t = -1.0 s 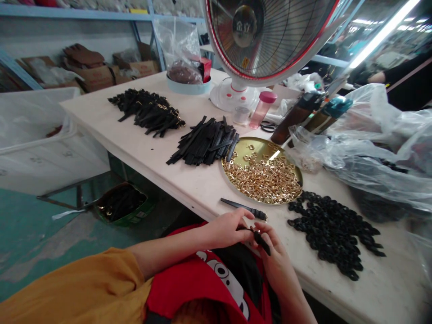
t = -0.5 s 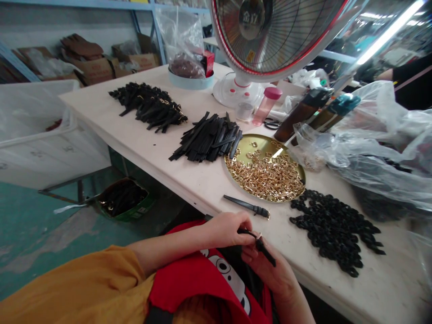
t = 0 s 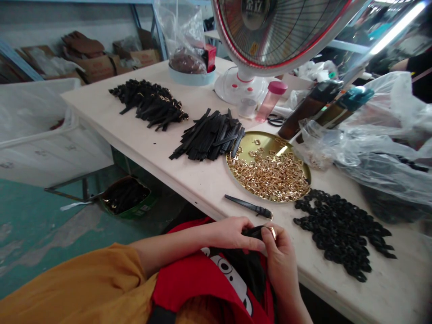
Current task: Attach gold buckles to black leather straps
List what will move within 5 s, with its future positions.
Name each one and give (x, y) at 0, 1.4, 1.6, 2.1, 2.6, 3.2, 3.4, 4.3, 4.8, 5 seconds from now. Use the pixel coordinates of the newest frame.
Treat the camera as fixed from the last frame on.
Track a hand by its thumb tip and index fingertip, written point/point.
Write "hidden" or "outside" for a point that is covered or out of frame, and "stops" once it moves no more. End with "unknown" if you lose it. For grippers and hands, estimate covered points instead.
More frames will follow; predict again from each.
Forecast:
black leather strap with gold buckle: (258, 232) (253, 237) (254, 238) (253, 237) (258, 241) (250, 240) (249, 238) (249, 247) (244, 251) (241, 249)
left hand: (261, 247)/(255, 239) (253, 245)/(249, 249) (257, 241)/(250, 250) (251, 241)/(244, 252) (255, 250)/(252, 258) (248, 251)/(247, 247) (242, 245)/(241, 248) (245, 251)/(245, 250) (241, 254)/(244, 251) (236, 250)/(240, 247)
right hand: (265, 229)/(266, 232) (262, 234)/(257, 236) (261, 233)/(258, 236) (259, 232)/(257, 241) (266, 233)/(264, 245) (257, 239)/(258, 238) (258, 236)/(258, 239) (252, 249)/(249, 248) (247, 255)/(244, 265) (246, 255)/(243, 265)

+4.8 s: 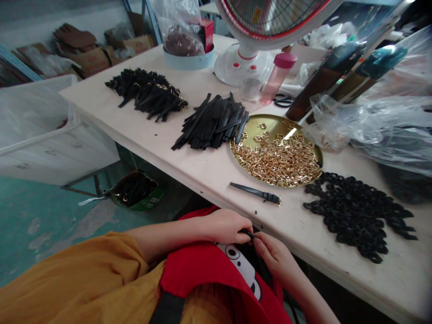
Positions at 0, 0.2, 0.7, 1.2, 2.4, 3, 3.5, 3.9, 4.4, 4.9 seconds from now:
black leather strap with gold buckle: (251, 236) (248, 235) (249, 240) (250, 241) (249, 242) (250, 245) (248, 247) (247, 247) (246, 250) (249, 250)
left hand: (248, 239)/(251, 236) (243, 235)/(247, 232) (245, 239)/(250, 240) (247, 240)/(251, 240) (251, 247)/(243, 246) (246, 250)/(242, 250) (241, 253)/(240, 252) (241, 250)/(237, 252) (240, 250)/(233, 253) (245, 257)/(238, 255)
right hand: (254, 240)/(252, 249) (253, 240)/(251, 249) (252, 244)/(251, 256) (253, 245)/(252, 257) (253, 242)/(251, 255) (250, 248)/(249, 254) (249, 254)/(250, 262) stops

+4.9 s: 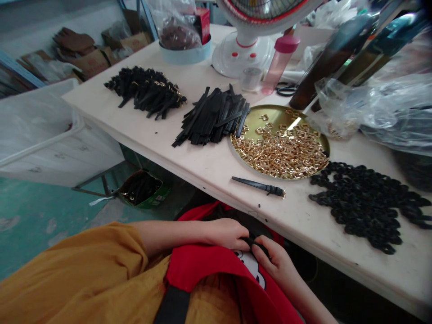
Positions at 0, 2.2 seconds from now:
black leather strap with gold buckle: (252, 243) (243, 256)
left hand: (248, 250)/(241, 249) (236, 259)/(232, 257)
right hand: (252, 246)/(252, 254) (247, 262)/(247, 267)

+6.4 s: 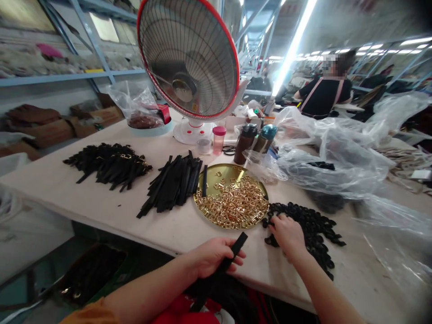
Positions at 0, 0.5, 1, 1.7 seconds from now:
plain black leather strap: (220, 271) (232, 256) (229, 248) (232, 232)
small black leather loop: hidden (272, 221) (271, 217) (245, 225)
left hand: (235, 261)/(243, 251) (245, 245)/(255, 237) (240, 241)/(247, 236) (232, 234)/(234, 240)
right hand: (272, 224)/(273, 226) (274, 223)/(274, 223) (273, 216)/(269, 212) (249, 224)/(250, 224)

